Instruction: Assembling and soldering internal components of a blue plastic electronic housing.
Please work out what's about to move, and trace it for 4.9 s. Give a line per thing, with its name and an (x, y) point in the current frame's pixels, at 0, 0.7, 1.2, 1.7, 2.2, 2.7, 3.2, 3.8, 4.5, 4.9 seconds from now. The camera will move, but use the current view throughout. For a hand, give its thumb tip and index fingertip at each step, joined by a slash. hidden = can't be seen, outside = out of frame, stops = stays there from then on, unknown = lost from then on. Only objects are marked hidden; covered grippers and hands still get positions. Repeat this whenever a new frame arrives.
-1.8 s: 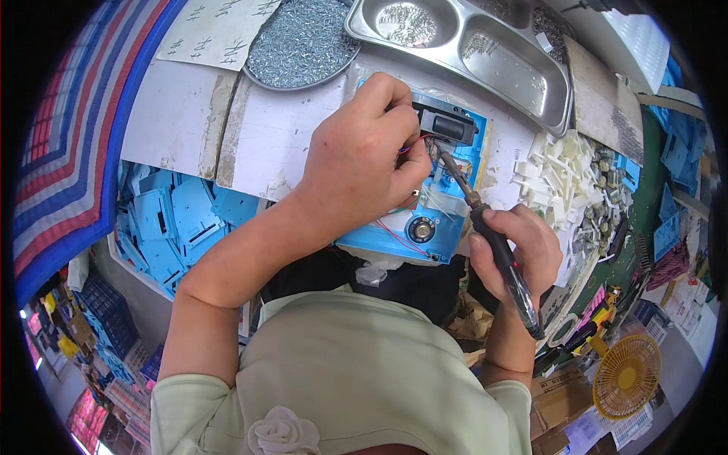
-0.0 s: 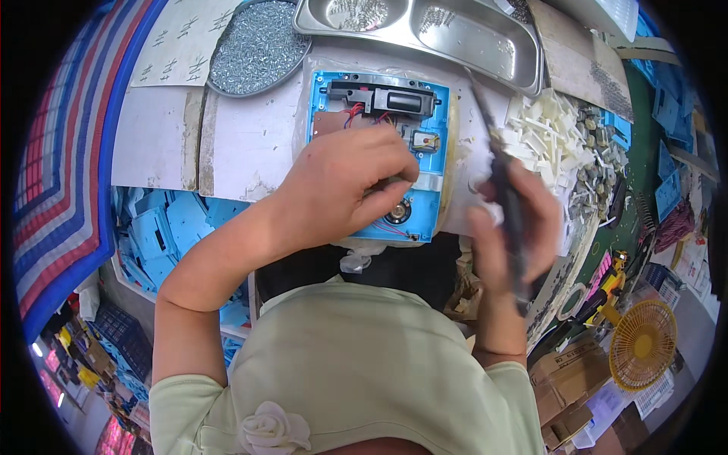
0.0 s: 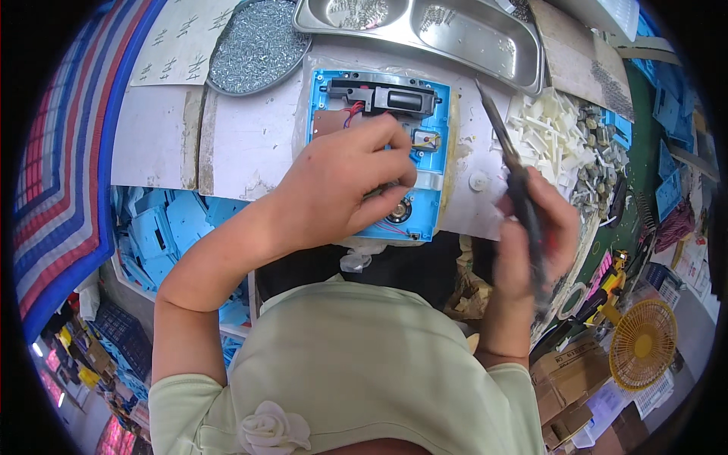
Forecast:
black soldering iron: (518, 188) (476, 246) (467, 244) (490, 250) (494, 251) (485, 247) (478, 242) (520, 269) (640, 290) (648, 259)
left hand: (395, 187)/(399, 179) (383, 194)/(389, 188) (384, 193)/(387, 187) (383, 194)/(389, 188) (386, 197)/(393, 190) (381, 201)/(386, 191) (378, 205)/(382, 192) (381, 199)/(387, 191) (359, 198)/(375, 188) (359, 196)/(378, 184)
right hand: (481, 217)/(518, 182) (473, 257)/(481, 237) (468, 257)/(472, 232) (488, 263)/(500, 238) (487, 264)/(498, 239) (473, 261)/(481, 238) (469, 256)/(475, 230) (510, 279)/(522, 252) (639, 290)/(641, 282) (653, 248)/(651, 245)

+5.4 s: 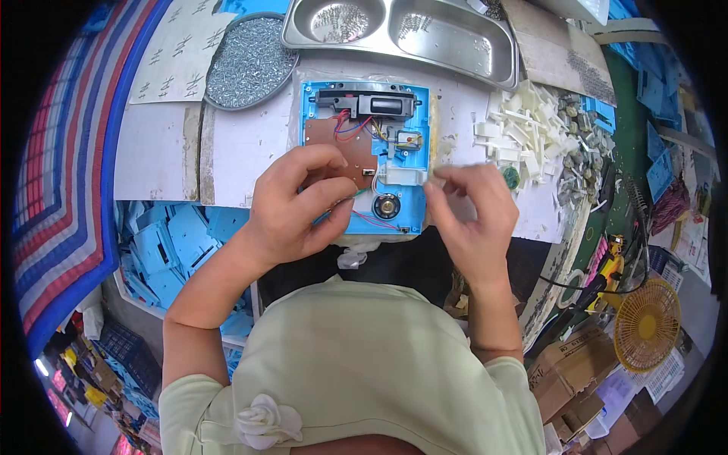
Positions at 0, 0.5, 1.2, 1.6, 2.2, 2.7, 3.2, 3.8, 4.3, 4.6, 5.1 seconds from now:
blue plastic cover plate: hidden hidden hidden hidden hidden hidden hidden hidden hidden (669, 100) (359, 39)
left hand: (337, 197)/(351, 185) (365, 163)/(372, 150) (381, 156)/(387, 139) (392, 139)/(386, 129) (389, 147)/(397, 132) (390, 149)/(398, 134) (391, 139)/(396, 125) (382, 141)/(396, 125) (360, 166)/(393, 141) (364, 148)/(398, 119) (350, 88)/(357, 32)
right hand: (434, 192)/(446, 184) (416, 144)/(437, 143) (421, 141)/(434, 147) (416, 140)/(435, 147) (428, 144)/(440, 149) (431, 135)/(436, 143) (424, 141)/(434, 146) (615, 80)/(616, 83) (613, 66)/(614, 63) unknown

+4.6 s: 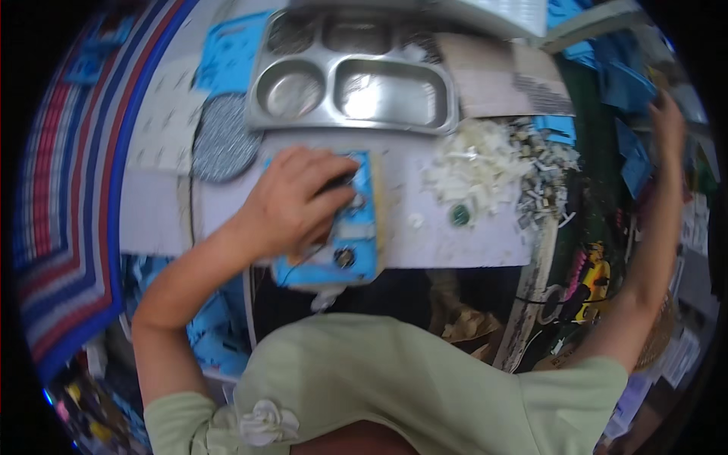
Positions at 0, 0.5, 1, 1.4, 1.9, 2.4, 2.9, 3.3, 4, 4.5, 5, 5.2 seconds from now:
blue plastic cover plate: (629, 86) (273, 151) (337, 213) (326, 215) (327, 214) (332, 213) (323, 213) stops
left hand: (321, 211)/(342, 184) (267, 198)/(276, 143) (313, 235)/(281, 169) (300, 242)/(270, 189) (295, 245)/(274, 202) (238, 165)/(232, 153) (229, 146)/(224, 146) (276, 177)/(270, 173) (273, 182)/(265, 177) (364, 147)/(361, 143) (363, 144)/(358, 133) (346, 246)/(349, 244)
right hand: (651, 99)/(656, 86) (478, 115)/(501, 19) (378, 237)/(397, 189) (367, 238)/(371, 197) (371, 242)/(365, 201) (371, 241)/(380, 216) (244, 125)/(240, 117) (312, 119)/(317, 110) (406, 162)/(400, 156) (417, 189)/(415, 183) (403, 208)/(404, 196) (367, 250)/(370, 236)

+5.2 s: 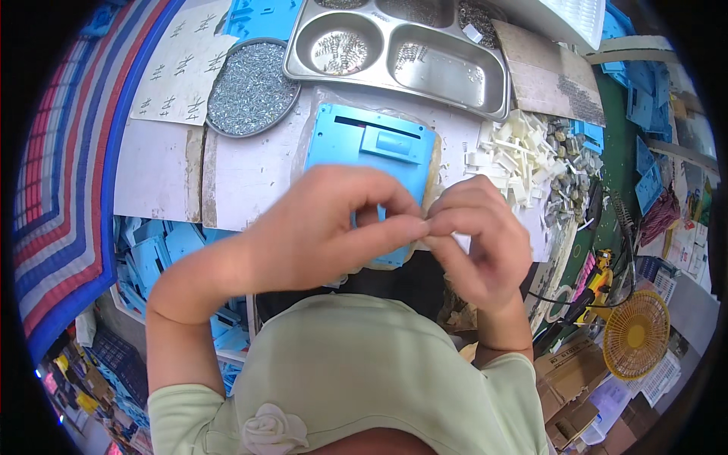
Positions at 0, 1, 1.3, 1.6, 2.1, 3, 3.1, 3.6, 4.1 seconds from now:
grey electric screwdriver: hidden hidden hidden hidden hidden hidden hidden (588, 344) (568, 332)
left hand: (404, 224)/(402, 222) (371, 232)/(384, 220) (372, 245)/(392, 226) (357, 218)/(373, 201) (261, 92)/(254, 88) (338, 171)/(326, 166) (345, 197)/(340, 191) (375, 222)/(379, 212) (383, 229)/(381, 221)
right hand: (422, 231)/(434, 216) (407, 196)/(414, 184) (415, 197)/(425, 169) (462, 174)/(475, 147) unknown

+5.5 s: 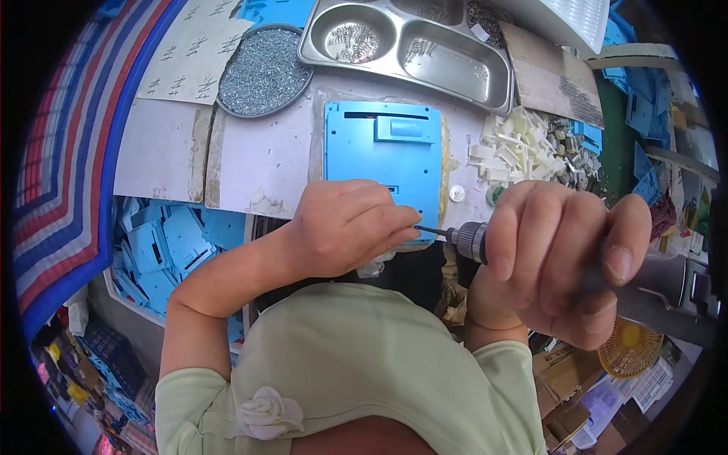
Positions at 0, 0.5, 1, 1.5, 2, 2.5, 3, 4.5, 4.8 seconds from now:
grey electric screwdriver: (620, 282) (591, 290) (523, 328) (523, 297) (566, 175) (542, 51) (533, 178) (428, 27) (414, 62)
left hand: (407, 230)/(412, 216) (391, 196)/(378, 194) (384, 194)/(370, 193) (383, 196)/(376, 192) (383, 201)/(377, 191) (381, 201)/(380, 190) (368, 199)/(368, 190) (278, 82)/(274, 78) (311, 145)/(305, 138)
right hand: (593, 320)/(628, 259) (551, 313)/(571, 258) (445, 309)/(473, 277) (428, 269)/(456, 244) (475, 174)/(498, 169) (486, 67)/(487, 47) (539, 272)/(526, 156) (337, 48)/(359, 35) (313, 93)/(330, 73)

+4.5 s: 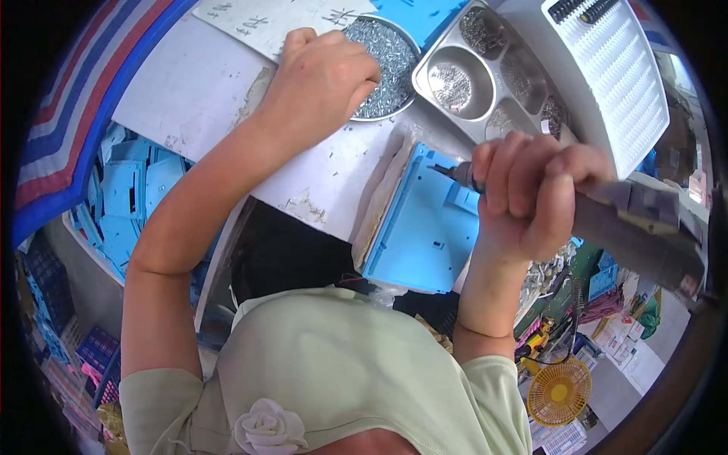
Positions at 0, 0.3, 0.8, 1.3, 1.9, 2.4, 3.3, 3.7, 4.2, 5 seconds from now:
grey electric screwdriver: (597, 216) (571, 221) (578, 282) (541, 340) (527, 353) (508, 383) (580, 305) (578, 338) (583, 368) (617, 272)
left hand: (373, 85)/(371, 77) (389, 171)/(391, 165) (400, 196)/(398, 189) (375, 82)/(371, 72) (368, 233)/(380, 221) (355, 253)/(390, 229) (417, 244)/(446, 232) (414, 241)/(445, 227) (451, 193)/(478, 170) (104, 234)/(102, 239)
right hand: (530, 161)/(542, 157) (477, 170)/(497, 161) (538, 284)/(550, 209) (479, 346)/(501, 289) (431, 335)/(469, 294) (444, 390)/(475, 336) (561, 279)/(575, 264) (544, 296)/(557, 282) (571, 356)/(584, 324) (602, 257)/(605, 233)

